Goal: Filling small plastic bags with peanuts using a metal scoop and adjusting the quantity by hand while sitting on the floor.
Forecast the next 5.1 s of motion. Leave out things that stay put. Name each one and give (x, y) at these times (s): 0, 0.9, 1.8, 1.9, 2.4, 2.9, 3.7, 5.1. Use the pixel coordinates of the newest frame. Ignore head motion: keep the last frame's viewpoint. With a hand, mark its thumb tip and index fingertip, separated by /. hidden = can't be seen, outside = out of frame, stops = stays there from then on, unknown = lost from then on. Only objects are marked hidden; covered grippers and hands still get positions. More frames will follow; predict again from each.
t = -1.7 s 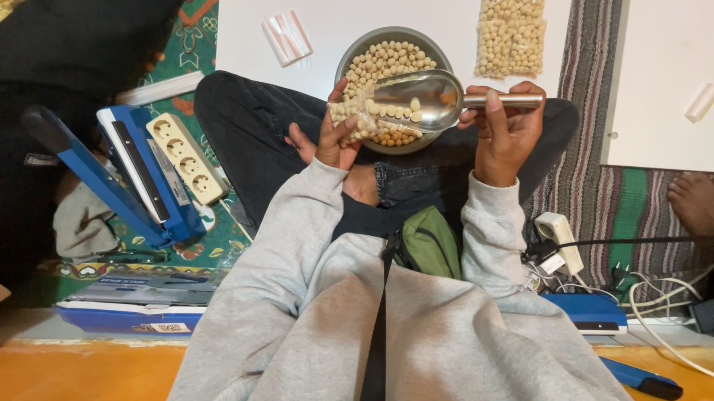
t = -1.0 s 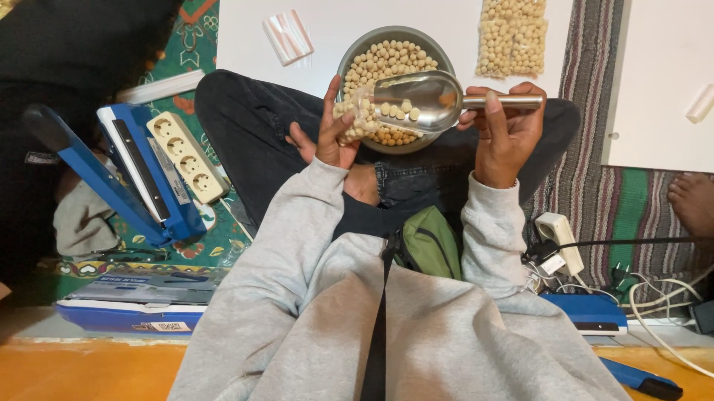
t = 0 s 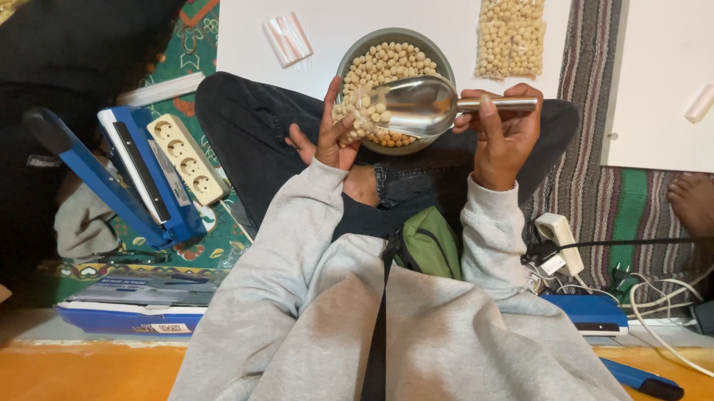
metal scoop: (433, 106) (433, 107) (438, 109) (440, 108) (451, 103) (424, 104) stops
small clear bag of peanuts: (357, 117) (356, 117) (355, 116) (355, 114) (357, 116) (355, 116) (369, 124) (394, 138)
left hand: (352, 116)/(335, 76) (361, 131)/(336, 77) (356, 127)/(333, 78) (355, 129)/(332, 78) (343, 131)/(333, 76) (347, 133)/(335, 76) (368, 135)/(342, 80) (399, 153)/(389, 120)
right hand: (491, 99)/(515, 92) (485, 103)/(513, 95) (490, 107)/(521, 101) (493, 105)/(524, 99) (508, 100)/(534, 92) (463, 105)/(474, 102) (399, 121)/(394, 117) (419, 135)/(414, 134)

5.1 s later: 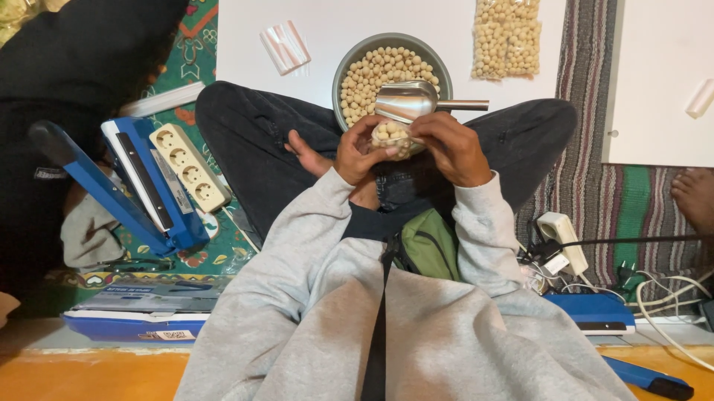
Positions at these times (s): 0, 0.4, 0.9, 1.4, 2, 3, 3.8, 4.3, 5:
small clear bag of peanuts: (393, 138) (393, 137) (391, 137) (397, 138) (401, 135) (399, 138) (401, 138) (402, 144) (399, 162)
left hand: (397, 153)/(387, 121) (406, 159)/(398, 121) (404, 155)/(395, 120) (404, 155)/(400, 124) (392, 138)/(396, 126) (404, 143)/(402, 119) (406, 151)/(397, 120) (409, 160)/(404, 130) (402, 175)/(404, 146)
right hand: (417, 135)/(412, 134) (411, 146)/(401, 131) (414, 142)/(408, 130) (422, 135)/(420, 134) (423, 130)/(421, 133) (406, 141)/(414, 112) (426, 119)/(424, 117) (402, 142)/(412, 103) (419, 147)/(413, 118)

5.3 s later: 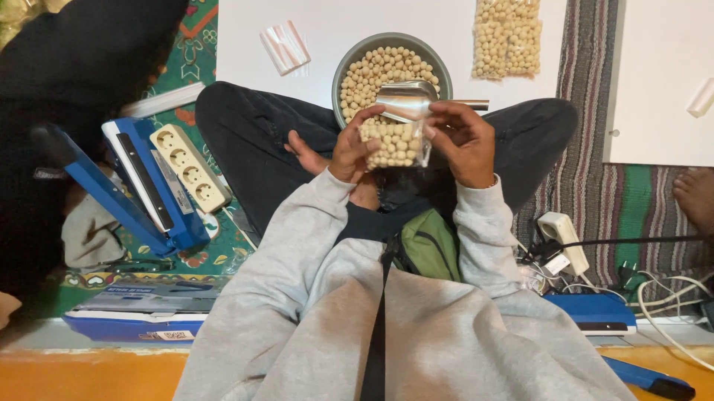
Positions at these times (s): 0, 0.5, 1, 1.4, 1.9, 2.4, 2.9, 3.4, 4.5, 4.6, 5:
metal scoop: (422, 99) (422, 99) (422, 99) (422, 99) (422, 99) (422, 99) (422, 99) (422, 104) (420, 102) (424, 100) (441, 100)
small clear bag of peanuts: (393, 144) (385, 140) (375, 128) (379, 130) (379, 130) (378, 129) (378, 129) (365, 124) (354, 118) stops
left hand: (380, 142)/(381, 105) (373, 136)/(379, 117) (366, 130)/(363, 106) (374, 135)/(368, 111) (372, 133)/(367, 110) (366, 130)/(361, 108) (364, 135)/(360, 104) (352, 133)/(354, 101) (339, 119)/(341, 103) (337, 119)/(339, 102) (348, 120)/(345, 104)
right hand: (425, 129)/(432, 105) (414, 135)/(420, 107) (414, 138)/(418, 107) (413, 138)/(415, 116) (413, 132)/(422, 112) (407, 140)/(409, 137) (410, 146)/(415, 123) (455, 109)/(494, 89) (460, 99)/(466, 98) (464, 99)/(469, 100) (488, 101)/(490, 100)

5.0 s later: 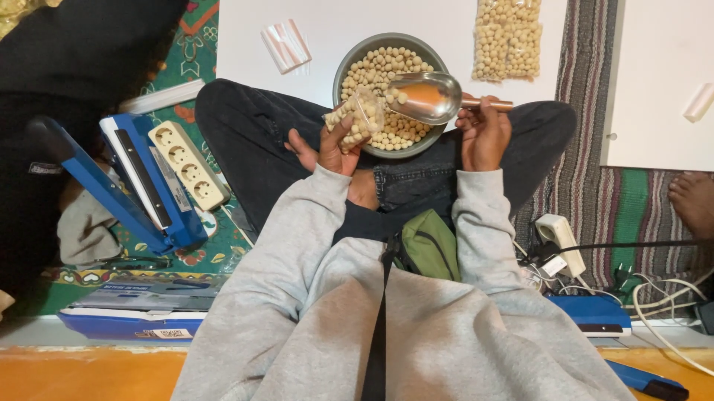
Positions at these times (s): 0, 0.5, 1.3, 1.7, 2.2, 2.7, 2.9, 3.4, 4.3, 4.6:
metal scoop: (442, 99) (455, 104) (448, 106) (451, 107) (466, 95) (428, 92) (428, 90) (441, 90) (445, 105) (438, 108)
left hand: (348, 119)/(345, 103) (359, 123)/(353, 102) (359, 126)/(362, 99) (359, 131)/(359, 94) (340, 127)/(337, 96) (341, 124)/(344, 98) (341, 124)/(344, 97) (347, 121)/(342, 97) (356, 132)/(352, 98) (361, 137)/(356, 98)
right hand: (489, 100)/(490, 99) (517, 98)/(525, 90) (513, 99)/(525, 88) (517, 105)/(532, 93) (512, 97)/(525, 94) (467, 90)/(473, 89) (469, 90)/(474, 89) (495, 87)/(495, 84) (504, 94)/(514, 81) (497, 96)/(508, 82)

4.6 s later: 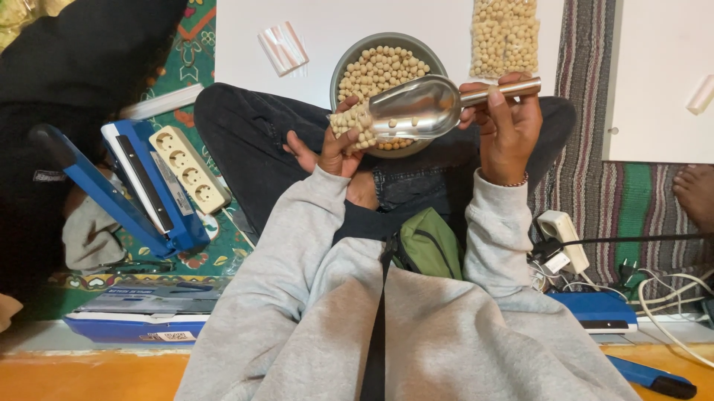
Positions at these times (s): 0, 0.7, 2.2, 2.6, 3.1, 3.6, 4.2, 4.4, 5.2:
metal scoop: (436, 107) (444, 105) (449, 107) (435, 113) (440, 112) (450, 109) (443, 110) (429, 112) (420, 98)
right hand: (495, 94)/(506, 80) (503, 96)/(518, 83) (505, 101)/(526, 86) (495, 106)/(509, 92) (497, 111)/(515, 96) (513, 111)/(530, 97) (500, 113)/(517, 98) (489, 112)/(504, 97) (475, 92)/(502, 84)

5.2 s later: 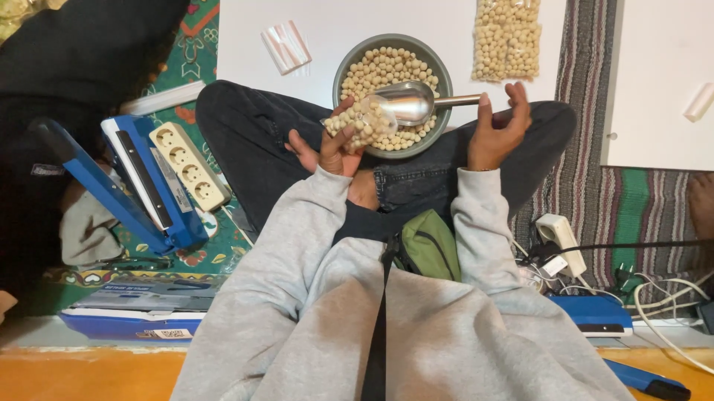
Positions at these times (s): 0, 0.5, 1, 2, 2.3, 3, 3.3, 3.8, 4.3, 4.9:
small clear bag of peanuts: (361, 123) (381, 126) (400, 132) (407, 132) (412, 136) (412, 132) (407, 141) (415, 148) stops
left hand: (352, 127)/(350, 97) (360, 136)/(361, 110) (403, 141)/(399, 130) (400, 117)/(389, 91) (404, 125)/(397, 106) (401, 123)/(402, 125) (405, 129)/(400, 130) (412, 166)/(405, 156) (400, 144)/(405, 140) (418, 138)/(410, 139)
right hand: (479, 94)/(506, 85) (411, 119)/(410, 118) (421, 121)/(418, 122) (423, 114)/(439, 94) (432, 107)/(443, 101) (444, 125)/(438, 129) (427, 142)/(426, 141) (424, 149)/(426, 149) (433, 148)/(432, 149) (435, 147)/(433, 149)

